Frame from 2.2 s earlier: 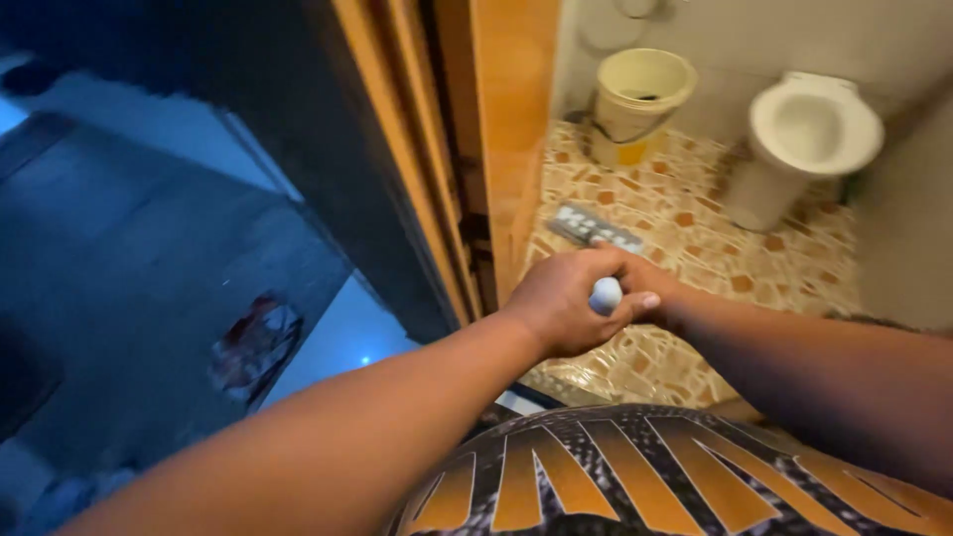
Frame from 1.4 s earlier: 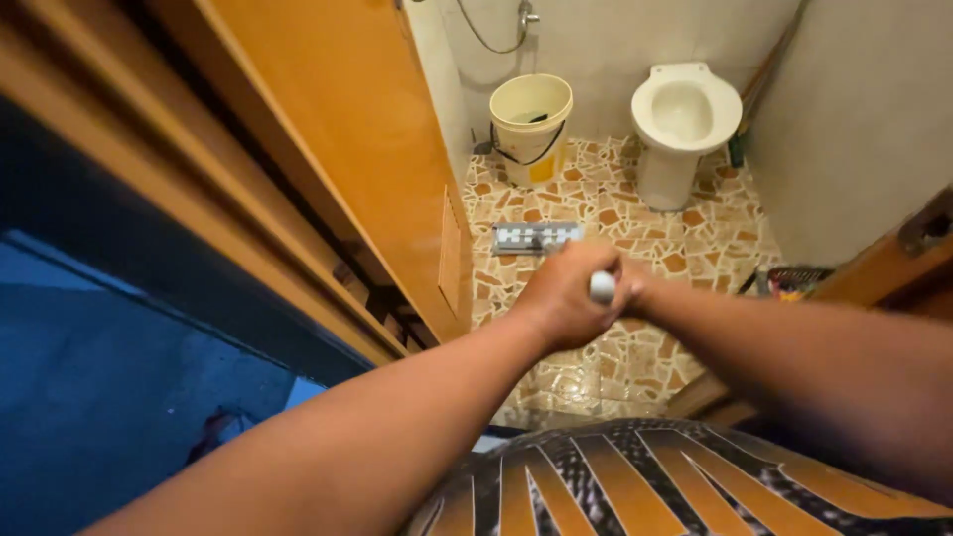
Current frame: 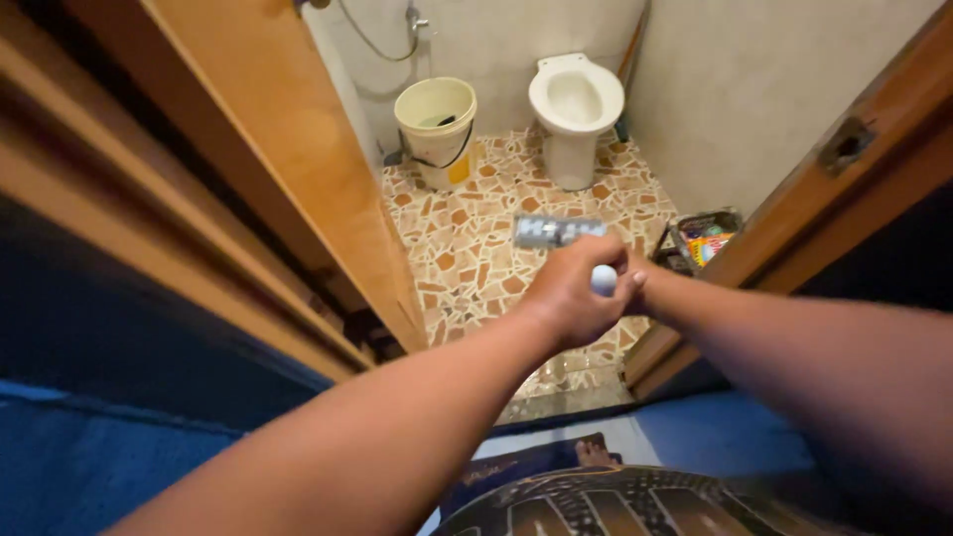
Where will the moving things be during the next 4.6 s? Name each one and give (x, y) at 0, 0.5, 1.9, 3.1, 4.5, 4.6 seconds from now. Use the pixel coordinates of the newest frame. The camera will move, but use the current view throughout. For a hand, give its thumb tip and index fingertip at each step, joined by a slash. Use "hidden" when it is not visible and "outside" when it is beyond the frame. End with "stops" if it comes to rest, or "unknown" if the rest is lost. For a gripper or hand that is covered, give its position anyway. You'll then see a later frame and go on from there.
flat mop with grey head and white-tipped handle: (558, 232) (584, 237) (416, 282) outside outside outside
left hand: (644, 281)/(623, 272) (687, 305)/(664, 294) (481, 298)/(461, 322) outside outside outside
right hand: (586, 299)/(569, 268) (639, 306)/(605, 272) (424, 346)/(422, 317) outside outside outside

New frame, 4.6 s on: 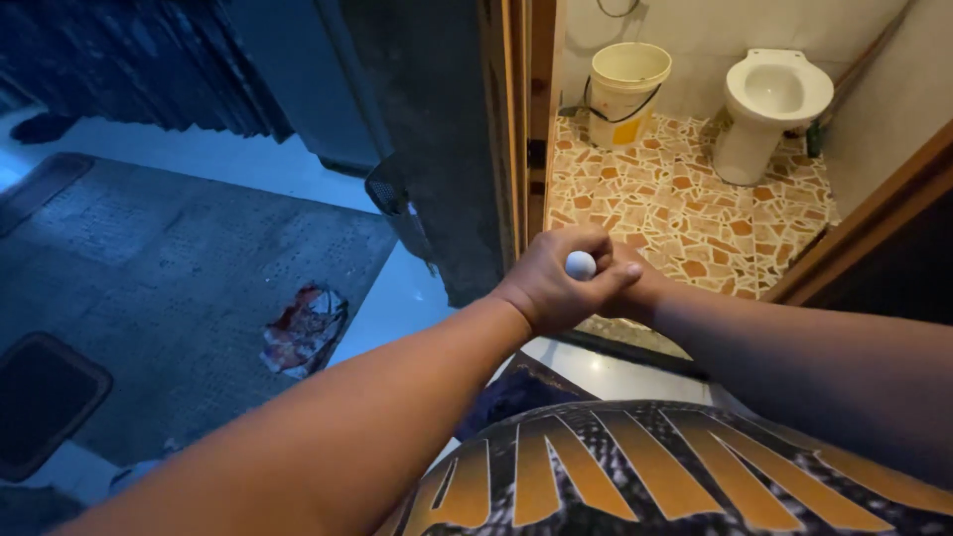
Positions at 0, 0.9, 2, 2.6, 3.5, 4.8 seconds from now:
flat mop with grey head and white-tipped handle: (581, 265) (672, 224) (617, 246) (630, 183) (613, 139) (677, 90)
left hand: (634, 274)/(600, 274) (762, 215)/(694, 237) (689, 239)/(656, 248) (685, 207)/(653, 220) (693, 92)/(655, 112) (781, 106)/(764, 99)
right hand: (555, 283)/(558, 277) (636, 265)/(635, 270) (593, 267)/(596, 257) (596, 234)/(589, 229) (580, 184)/(582, 179) (693, 138)/(686, 131)

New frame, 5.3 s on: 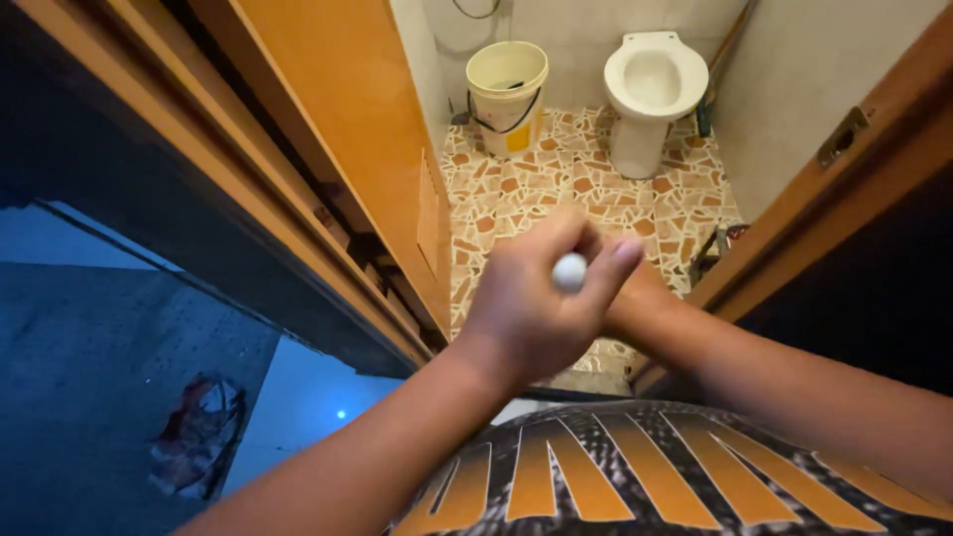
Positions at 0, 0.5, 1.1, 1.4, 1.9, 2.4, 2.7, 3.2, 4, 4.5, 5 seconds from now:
flat mop with grey head and white-tipped handle: (569, 272) (613, 271) (637, 214) (663, 206) (672, 197) (702, 203) (707, 179) (687, 201) (715, 225) (599, 217) (545, 237)
left hand: (633, 255)/(595, 264) (667, 250)/(649, 253) (745, 262)/(729, 255) (790, 250)/(771, 245) (795, 256)/(778, 248) (779, 304)/(783, 292) (815, 289)/(800, 254) (816, 309)/(798, 276) (732, 324)/(714, 305) (662, 285)/(629, 282) (632, 292)/(602, 294)
right hand: (540, 293)/(545, 277) (587, 289)/(593, 260) (670, 250)/(653, 245) (685, 287)/(685, 268) (666, 288)/(670, 279) (673, 325)/(686, 314) (751, 314)/(754, 298) (711, 305)/(713, 291) (659, 323)/(662, 283) (601, 299)/(590, 279) (577, 316)/(580, 289)

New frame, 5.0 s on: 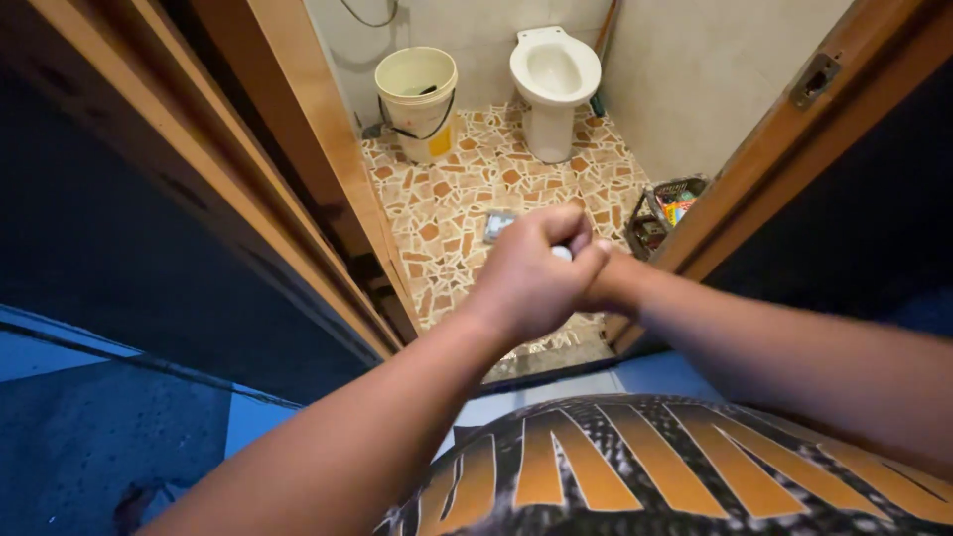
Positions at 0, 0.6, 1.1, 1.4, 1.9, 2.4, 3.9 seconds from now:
flat mop with grey head and white-tipped handle: (503, 225) (577, 172) (643, 145) (633, 165) (505, 160) (485, 178) (422, 207)
left hand: (605, 252)/(576, 260) (694, 219)/(684, 208) (703, 176)/(696, 171) (658, 229)/(655, 228) (583, 171)/(571, 173) (527, 169)/(503, 157) (499, 198)/(486, 214)
right hand: (542, 299)/(537, 274) (620, 215)/(606, 219) (631, 204)/(624, 193) (586, 271)/(580, 241) (544, 219)/(536, 198) (496, 239)/(468, 213) (455, 272)/(445, 264)

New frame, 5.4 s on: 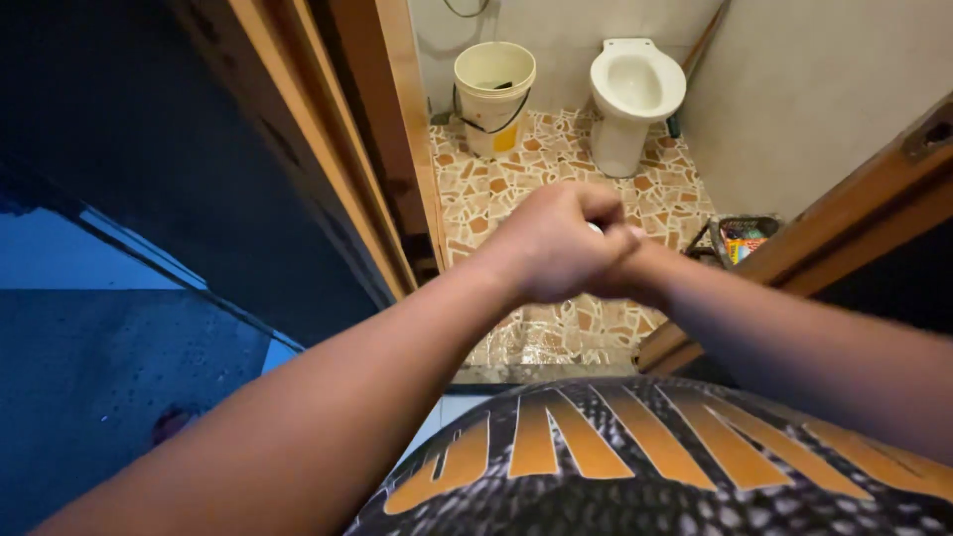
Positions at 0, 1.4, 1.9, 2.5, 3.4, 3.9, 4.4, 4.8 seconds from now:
flat mop with grey head and white-tipped handle: (594, 228) (598, 232) (603, 386) hidden hidden (586, 422) (570, 418) (556, 415)
left hand: (637, 237)/(615, 238) (615, 246)/(599, 265) (610, 420)/(598, 423) (534, 430)/(533, 442) (600, 467)/(583, 496) (534, 438)/(538, 449) (413, 419)/(433, 460) (510, 435)/(514, 455)
right hand: (546, 264)/(528, 250) (541, 280)/(531, 268) (522, 428)/(513, 413) (493, 430)/(483, 420) (511, 482)/(499, 441) (477, 459)/(464, 449) (425, 487)/(413, 482) (476, 432)/(471, 432)

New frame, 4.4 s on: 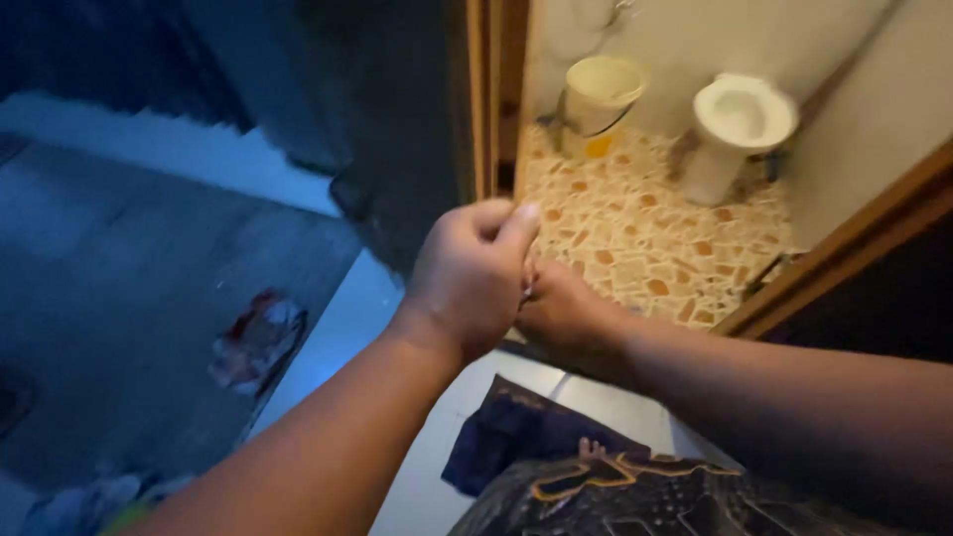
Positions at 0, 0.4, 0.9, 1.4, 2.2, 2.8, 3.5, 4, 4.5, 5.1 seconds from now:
flat mop with grey head and white-tipped handle: (666, 283) (655, 274) (642, 262) (606, 219) (665, 218) (739, 209) (808, 102) (840, 132) (881, 134) (870, 118)
left hand: (548, 194)/(546, 242) (624, 237)/(613, 269) (629, 239)/(616, 265) (657, 240)/(629, 259) (750, 290)/(706, 280) (890, 280)/(862, 259) (866, 151)/(852, 140) outside/(938, 167) outside/(944, 159) outside
right hand: (509, 302)/(501, 293) (561, 294)/(555, 292) (552, 294)/(546, 287) (570, 277)/(564, 275) (648, 305)/(640, 272) (736, 295)/(718, 272) (783, 206)/(777, 172) (813, 212)/(800, 198) (834, 197)/(819, 193) (871, 159)/(847, 160)

